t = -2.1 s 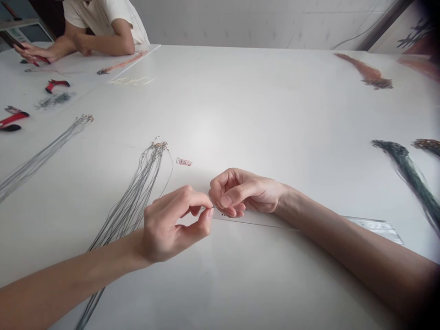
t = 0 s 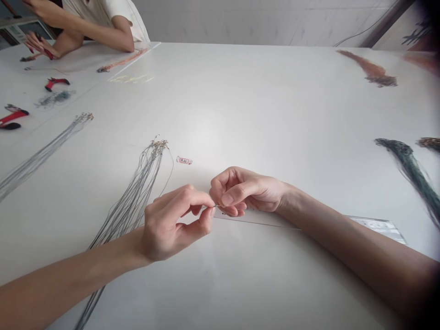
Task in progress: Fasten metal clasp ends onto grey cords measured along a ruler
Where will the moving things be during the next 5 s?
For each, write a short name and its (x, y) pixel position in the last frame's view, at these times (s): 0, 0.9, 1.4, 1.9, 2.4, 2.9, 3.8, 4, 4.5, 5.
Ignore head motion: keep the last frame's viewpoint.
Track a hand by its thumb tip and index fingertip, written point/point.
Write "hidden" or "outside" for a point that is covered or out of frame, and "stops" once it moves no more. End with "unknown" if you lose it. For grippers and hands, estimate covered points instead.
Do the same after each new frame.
grey cord with metal clasp: (216, 206) (216, 206) (217, 206) (217, 206) (217, 206) (216, 205) (215, 205) (214, 204) (212, 202) (210, 199)
left hand: (209, 204)/(217, 215) (209, 204)/(217, 215) (210, 203)/(218, 216) (210, 204)/(216, 215) (209, 204)/(215, 214) (208, 204)/(213, 214) (208, 204)/(214, 214) (208, 203)/(213, 214) (207, 201)/(211, 212) (206, 198)/(207, 208)
right hand: (222, 205)/(231, 207) (222, 205)/(232, 207) (222, 205)/(233, 207) (222, 205)/(231, 207) (222, 205)/(231, 207) (222, 204)/(232, 205) (220, 203)/(229, 205) (219, 202)/(227, 204) (218, 199)/(227, 202) (216, 202)/(217, 200)

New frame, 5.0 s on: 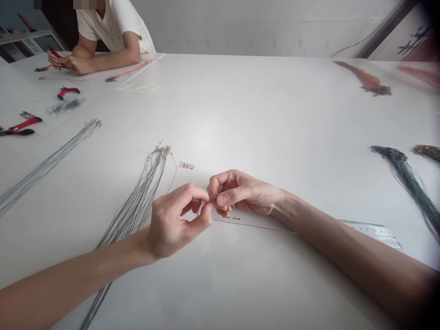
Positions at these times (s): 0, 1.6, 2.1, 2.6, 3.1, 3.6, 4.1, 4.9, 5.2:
grey cord with metal clasp: (211, 202) hidden outside outside hidden hidden hidden hidden hidden
grey cord with metal clasp: hidden hidden hidden hidden (167, 183) (167, 183) (170, 185) (179, 190) (179, 191)

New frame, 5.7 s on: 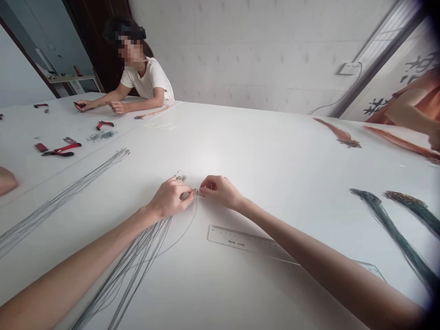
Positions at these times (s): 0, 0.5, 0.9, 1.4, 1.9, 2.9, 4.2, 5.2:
grey cord with metal clasp: (195, 211) (195, 212) (195, 211) (195, 209) (192, 208) (187, 212) (217, 223) (217, 226)
left hand: (192, 192)/(185, 203) (192, 192)/(183, 203) (192, 193)/(182, 203) (186, 185)/(178, 197) (192, 190)/(192, 195) (196, 192)/(196, 197) (208, 222)/(211, 230) (208, 234)/(211, 235)
right hand: (203, 190)/(204, 193) (202, 189)/(200, 189) (203, 189)/(200, 189) (201, 189)/(197, 190) (200, 191)/(199, 193) (203, 193)/(203, 196) (225, 224)/(230, 227) (227, 227)/(232, 229)

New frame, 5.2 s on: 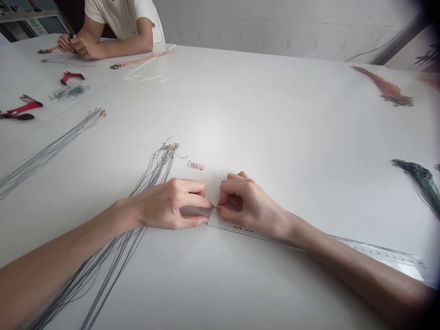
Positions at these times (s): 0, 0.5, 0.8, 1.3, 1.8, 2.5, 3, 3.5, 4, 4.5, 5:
clear plastic ruler: (315, 241) (315, 241) (315, 241) (315, 241) (315, 241) (315, 241) (315, 241) (315, 241) (315, 241) (319, 248) (327, 245)
grey cord with metal clasp: (214, 207) (215, 207) (214, 207) (215, 207) (215, 207) (215, 207) (215, 207) (214, 205) (225, 209) (242, 224) (242, 226)
left hand: (203, 215)/(207, 216) (205, 223)/(205, 217) (206, 223)/(205, 216) (205, 223)/(205, 215) (207, 223)/(206, 216) (206, 223)/(204, 217) (207, 223)/(203, 218) (205, 213)/(208, 212) (217, 211)/(217, 215) (231, 225)/(235, 234) (230, 223)/(237, 238)
right hand: (227, 207)/(234, 212) (227, 208)/(235, 211) (227, 209)/(235, 212) (227, 208)/(234, 211) (227, 208)/(234, 211) (226, 208)/(234, 211) (227, 208)/(233, 211) (221, 206)/(230, 210) (230, 209)/(234, 214) (247, 219)/(261, 227) (247, 230)/(257, 231)

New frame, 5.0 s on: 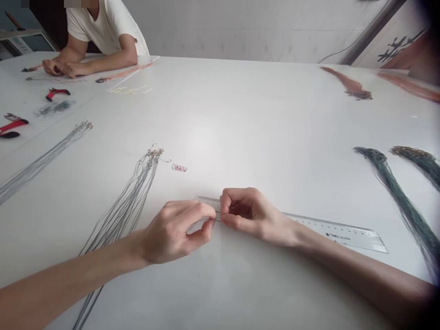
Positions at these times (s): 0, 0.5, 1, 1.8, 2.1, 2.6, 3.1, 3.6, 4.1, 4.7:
grey cord with metal clasp: (218, 217) (213, 226) (216, 228) (220, 235) (220, 235) (219, 234) (214, 222) (213, 217) stops
left hand: (207, 216)/(212, 228) (202, 222)/(209, 234) (207, 225)/(209, 238) (210, 232)/(212, 246) (210, 233)/(212, 245) (210, 231)/(213, 246) (206, 217)/(209, 229) (206, 214)/(205, 223) (206, 213)/(206, 222) (206, 211)/(206, 220)
right hand: (223, 221)/(232, 221) (219, 228)/(225, 229) (225, 228)/(234, 229) (227, 235)/(240, 238) (225, 235)/(239, 236) (225, 233)/(239, 236) (223, 227)/(228, 224) (217, 218)/(224, 216) (217, 216)/(219, 215) (216, 215)/(221, 218)

